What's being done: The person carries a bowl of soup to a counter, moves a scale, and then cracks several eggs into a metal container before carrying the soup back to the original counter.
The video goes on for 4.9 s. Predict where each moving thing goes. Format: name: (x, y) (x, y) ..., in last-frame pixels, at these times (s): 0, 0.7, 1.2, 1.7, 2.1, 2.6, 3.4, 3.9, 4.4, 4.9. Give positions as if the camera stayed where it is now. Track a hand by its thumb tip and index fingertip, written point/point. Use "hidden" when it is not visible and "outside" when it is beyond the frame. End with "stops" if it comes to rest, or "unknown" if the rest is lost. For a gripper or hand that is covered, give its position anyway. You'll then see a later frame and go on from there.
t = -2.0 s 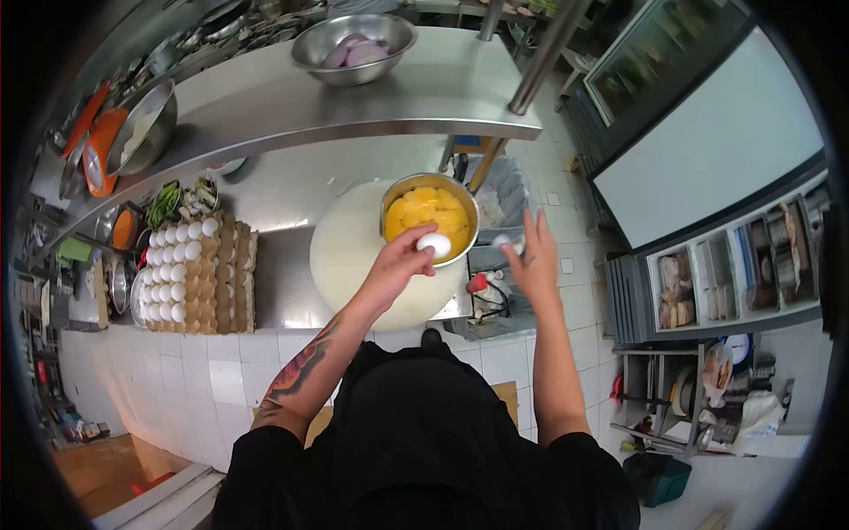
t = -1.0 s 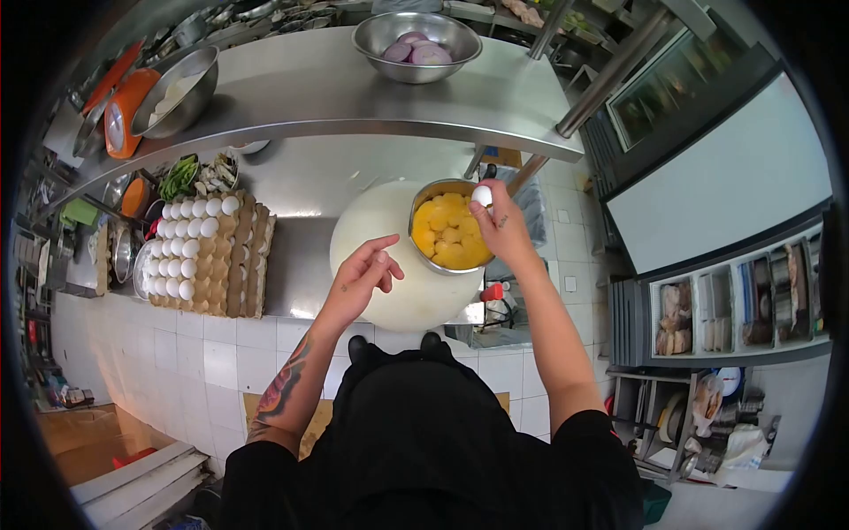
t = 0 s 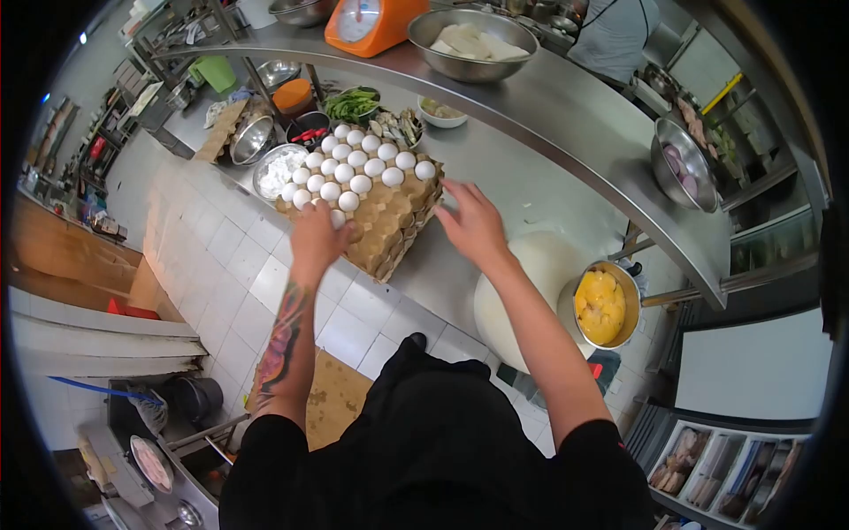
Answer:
white egg: (424, 170) (538, 287) (665, 307) (639, 305) (648, 314) hidden hidden hidden hidden hidden
white egg: hidden hidden hidden hidden (497, 238) (651, 340) (647, 307) (664, 348) hidden hidden
white egg: hidden hidden hidden hidden (481, 233) (627, 334) (580, 300) (605, 313) (675, 319) (652, 310)
white egg: hidden hidden hidden hidden (463, 241) (503, 270) (558, 312) (585, 327) (594, 336) (558, 315)
left hand: (345, 223)/(326, 210) (369, 207)/(337, 203) (352, 183)/(360, 167) (353, 192)/(369, 170) (489, 243)/(490, 228) (641, 326)/(630, 335) (586, 285)/(590, 291) (608, 302)/(611, 300) (623, 313)/(620, 307) (581, 289)/(583, 293)
right hand: (441, 206)/(448, 179) (551, 280)/(542, 258) (677, 304)/(673, 294) (637, 302)/(646, 293) (640, 314)/(654, 304) (649, 343)/(660, 324) (647, 305)/(653, 296) (661, 346)/(670, 341) (676, 308)/(675, 299) (650, 302)/(654, 295)

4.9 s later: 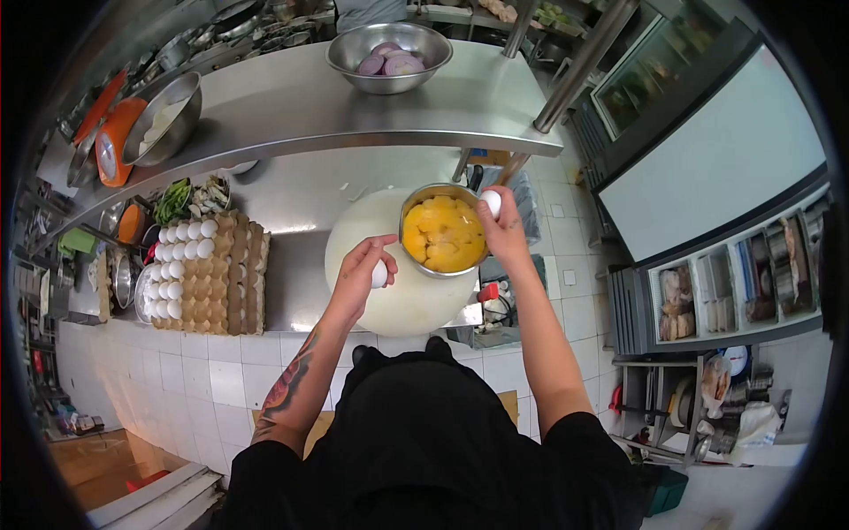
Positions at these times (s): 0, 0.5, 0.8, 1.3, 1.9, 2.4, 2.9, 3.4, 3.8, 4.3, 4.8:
white egg: (378, 274) (412, 259) (465, 257) (512, 191) (466, 202) hidden hidden hidden hidden hidden hidden
white egg: (204, 248) (204, 248) (204, 248) (204, 248) (204, 248) (204, 248) (204, 248) (232, 235) (487, 234) (523, 204) (461, 214)
white egg: (208, 228) (208, 228) (208, 228) (208, 228) (208, 228) (208, 228) (208, 228) (208, 228) (208, 228) (208, 226) (355, 220)
left hand: (380, 237)/(396, 236) (398, 246)/(418, 244) (465, 253)/(466, 241) (436, 256)/(442, 246) (389, 252)/(401, 245) (347, 316)/(353, 305) (188, 264)/(189, 239) (181, 232)/(179, 211) (189, 217)/(198, 197) (203, 235)/(209, 212) (357, 229)/(350, 210)
right hand: (479, 197)/(485, 187) (479, 214)/(492, 196) (505, 258)/(520, 224) (522, 180)/(515, 175) (459, 205)/(470, 188) (530, 281)/(550, 262) (204, 264)/(197, 244) (231, 227)/(225, 218) (494, 227)/(478, 213) (533, 191)/(524, 187) (458, 221)/(464, 205)

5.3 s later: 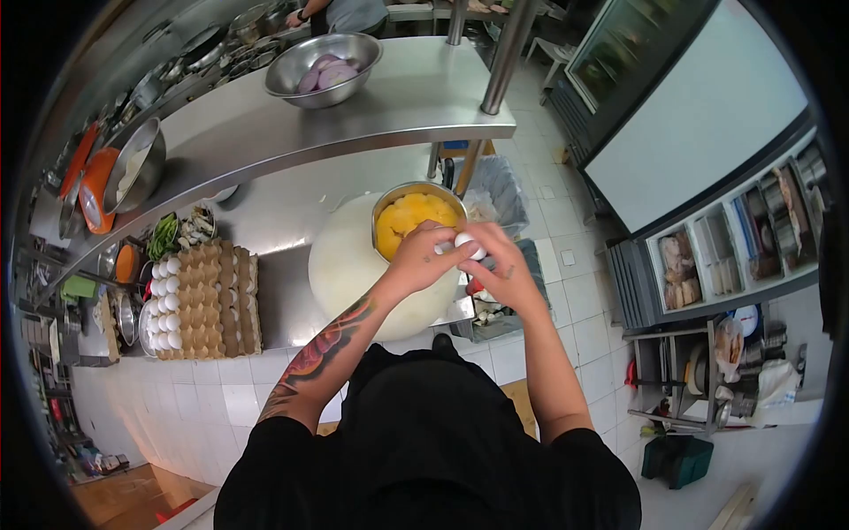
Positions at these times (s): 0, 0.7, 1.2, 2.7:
white egg: (468, 245) (465, 198) (441, 201) hidden
white egg: (443, 248) (363, 244) (378, 241) (428, 205)
white egg: (320, 260) (352, 270) (368, 271) (373, 247)
left hand: (469, 246)/(460, 241) (355, 231)/(370, 233) (369, 237)/(379, 219) (362, 237)/(378, 227)
right hand: (464, 259)/(466, 223) (455, 194)/(455, 187) (433, 207)/(446, 189) (425, 212)/(432, 192)

